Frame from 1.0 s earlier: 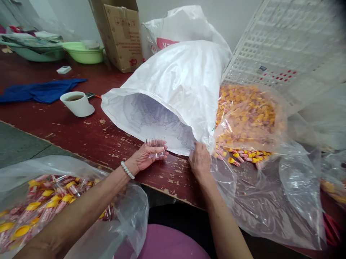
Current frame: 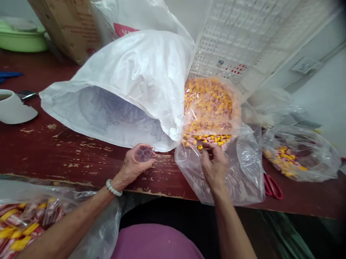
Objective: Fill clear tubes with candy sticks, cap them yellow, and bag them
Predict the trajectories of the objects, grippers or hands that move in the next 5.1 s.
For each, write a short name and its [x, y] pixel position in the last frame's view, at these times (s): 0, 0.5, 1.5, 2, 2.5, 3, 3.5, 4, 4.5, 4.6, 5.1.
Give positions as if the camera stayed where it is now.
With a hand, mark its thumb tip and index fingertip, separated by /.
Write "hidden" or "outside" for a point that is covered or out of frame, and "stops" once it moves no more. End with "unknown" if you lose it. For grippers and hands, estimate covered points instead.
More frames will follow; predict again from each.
bunch of clear plastic tubes: [144, 153] [159, 164] [165, 164] [172, 172] [170, 170] [166, 168] [172, 169] [171, 171] [162, 163] [164, 163] [176, 170]
candy stick with yellow cap: [204, 146] [194, 148] [172, 162] [175, 168] [180, 170] [173, 166] [180, 168] [179, 170] [169, 161] [171, 160] [184, 168]
candy stick with yellow cap: hidden hidden hidden [184, 161] [171, 166] [165, 163] [172, 165] [172, 164] [160, 158] [162, 158] [176, 165]
candy stick with yellow cap: hidden hidden hidden hidden hidden hidden [198, 166] [176, 171] [163, 165] [166, 165] [180, 174]
left hand: [157, 160]/[152, 150] [164, 174]/[169, 161] [169, 174]/[171, 163] [172, 182]/[180, 171] [174, 181]/[174, 173] [169, 176]/[171, 169] [173, 179]/[179, 169] [173, 181]/[177, 175] [166, 175]/[167, 164] [167, 175]/[169, 164] [176, 181]/[179, 173]
right hand: [199, 151]/[196, 144] [196, 149]/[197, 144] [204, 142]/[203, 139] [187, 165]/[186, 160] [189, 171]/[183, 161] [192, 142]/[192, 141] [206, 168]/[203, 159] [194, 182]/[180, 175] [188, 146]/[189, 143] [185, 145]/[186, 142] [205, 159]/[208, 152]

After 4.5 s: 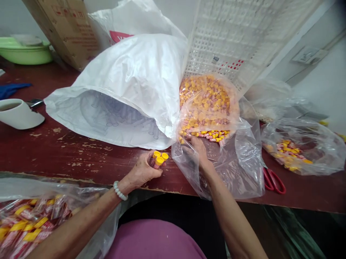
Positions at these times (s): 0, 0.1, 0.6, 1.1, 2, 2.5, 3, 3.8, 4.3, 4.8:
bunch of clear plastic tubes: [158, 160] [159, 159] [172, 166] [175, 171] [169, 179] [159, 184] [164, 195] [7, 232] outside hidden
candy stick with yellow cap: [164, 157] [166, 156] [179, 164] hidden hidden hidden hidden hidden hidden hidden
candy stick with yellow cap: [156, 155] [158, 154] [171, 161] hidden hidden hidden hidden hidden hidden hidden
candy stick with yellow cap: [159, 161] [162, 161] [175, 169] hidden hidden hidden hidden hidden hidden hidden
candy stick with yellow cap: hidden hidden [196, 152] [177, 167] hidden hidden hidden hidden hidden hidden
left hand: [162, 170]/[163, 160] [163, 170]/[165, 160] [171, 176]/[174, 169] [171, 180]/[176, 176] [172, 199]/[176, 188] [166, 203]/[170, 190] [173, 219]/[176, 205] [49, 226]/[44, 222] [15, 217]/outside outside
right hand: [185, 143]/[187, 141] [182, 142]/[184, 139] [197, 153]/[200, 147] [206, 144]/[206, 134] [178, 143]/[173, 134] [149, 212]/[158, 166] [156, 214]/[165, 174] [159, 198]/[173, 159] [168, 189]/[173, 166] [182, 182]/[185, 165]

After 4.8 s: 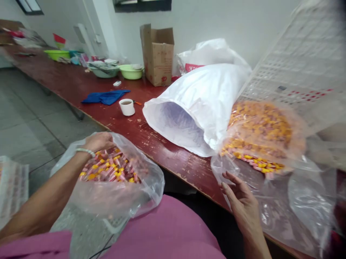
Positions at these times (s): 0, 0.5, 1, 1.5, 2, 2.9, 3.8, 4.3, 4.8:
bunch of clear plastic tubes: hidden hidden hidden hidden [182, 137] [193, 137] [196, 143] [194, 140] [196, 144]
left hand: [119, 144]/[113, 144] [184, 128]/[189, 127] [193, 134]/[195, 130] [186, 139]/[187, 132] [182, 141]/[182, 132] [201, 142]/[195, 131] [199, 147]/[200, 140] [199, 144]/[196, 138] [204, 149]/[200, 141]
right hand: [225, 184]/[228, 173] [201, 148]/[196, 144] [201, 136]/[196, 128] [194, 144]/[188, 129] [190, 144]/[184, 133] [188, 140]/[193, 134] [264, 167]/[263, 164] [264, 159]/[269, 157] [245, 165]/[248, 161]

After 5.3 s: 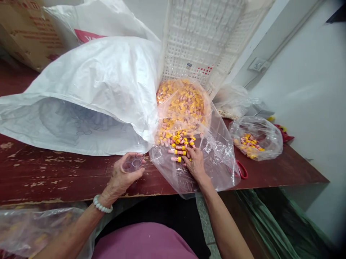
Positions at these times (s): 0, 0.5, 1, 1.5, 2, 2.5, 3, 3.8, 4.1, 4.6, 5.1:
bunch of clear plastic tubes: [133, 164] [140, 167] [142, 168] [151, 176] [155, 175] [156, 174] [149, 170] [160, 178] [158, 173] [149, 170] [160, 181]
candy stick with yellow cap: hidden hidden hidden [159, 166] [158, 169] [159, 169] [154, 166] [164, 173] [162, 168] [154, 165] [165, 181]
candy stick with yellow cap: hidden hidden hidden hidden hidden [185, 164] [186, 157] [158, 183] [158, 178] [150, 173] [159, 185]
candy stick with yellow cap: hidden hidden hidden hidden hidden hidden hidden hidden hidden [184, 159] [158, 173]
left hand: [145, 168]/[140, 157] [148, 175]/[149, 162] [148, 176]/[149, 162] [156, 186]/[159, 172] [159, 183]/[158, 172] [156, 180]/[158, 171] [154, 180]/[155, 167] [161, 187]/[163, 175] [156, 185]/[159, 172] [149, 181]/[153, 168] [157, 189]/[162, 178]
right hand: [184, 155]/[185, 149] [186, 151]/[185, 148] [184, 151]/[184, 150] [162, 164]/[162, 158] [155, 185]/[157, 166] [164, 176]/[166, 158] [189, 163]/[189, 161] [174, 186]/[164, 171] [180, 177]/[175, 161] [178, 159]/[176, 154] [164, 173]/[163, 161]

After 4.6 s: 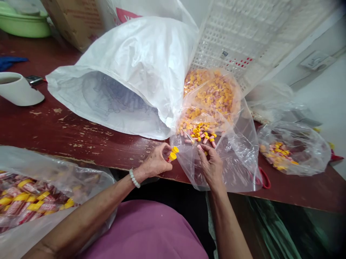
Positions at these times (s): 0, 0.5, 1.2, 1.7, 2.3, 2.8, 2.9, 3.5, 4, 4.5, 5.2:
bunch of clear plastic tubes: [170, 155] [180, 166] [180, 164] [182, 162] [176, 160] [174, 155] [173, 154] [178, 158] [181, 163] [175, 159] [166, 167]
candy stick with yellow cap: [175, 150] [184, 168] [184, 165] [188, 161] hidden hidden hidden hidden hidden hidden hidden
candy stick with yellow cap: [172, 157] [180, 169] [181, 167] [184, 166] hidden hidden hidden hidden hidden hidden hidden
candy stick with yellow cap: [205, 152] [181, 159] [182, 155] [181, 157] hidden hidden hidden hidden hidden hidden hidden
candy stick with yellow cap: hidden hidden hidden hidden [207, 150] [209, 148] [209, 147] [199, 149] [184, 156] hidden hidden
left hand: [169, 165]/[173, 154] [175, 173]/[182, 164] [176, 170]/[182, 161] [177, 170]/[183, 163] [173, 172]/[182, 157] [174, 167]/[177, 157] [175, 167]/[178, 158] [181, 173]/[183, 163] [189, 178]/[187, 165] [179, 170]/[184, 162] [173, 173]/[178, 166]
right hand: [199, 150]/[197, 145] [187, 159]/[188, 148] [187, 160]/[181, 151] [204, 137]/[201, 128] [170, 179]/[175, 152] [191, 155]/[194, 141] [206, 148]/[207, 142] [201, 149]/[202, 147] [186, 158]/[186, 156] [168, 172]/[171, 157] [159, 182]/[169, 151]

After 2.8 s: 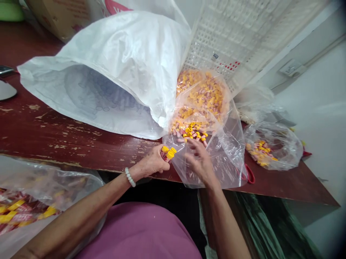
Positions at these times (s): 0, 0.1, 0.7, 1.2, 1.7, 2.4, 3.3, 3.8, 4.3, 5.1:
bunch of clear plastic tubes: [167, 154] [166, 153] [171, 157] [174, 162] [168, 159] [159, 167] [151, 169] [98, 177] outside hidden
candy stick with yellow cap: [202, 147] [202, 146] [192, 148] [178, 156] hidden hidden hidden hidden hidden hidden
left hand: [168, 167]/[171, 156] [169, 167]/[171, 157] [174, 173]/[176, 162] [182, 177]/[181, 164] [173, 170]/[178, 161] [166, 173]/[171, 165] [158, 173]/[163, 165] [104, 187]/[114, 171] outside [80, 110]/[101, 100]
right hand: [184, 154]/[187, 140] [199, 147]/[200, 141] [194, 148]/[195, 146] [179, 158]/[179, 155] [161, 172]/[165, 157] [152, 182]/[162, 151] [145, 185]/[152, 154] [123, 197]/[139, 146] [152, 168]/[153, 157] [154, 162]/[152, 158]

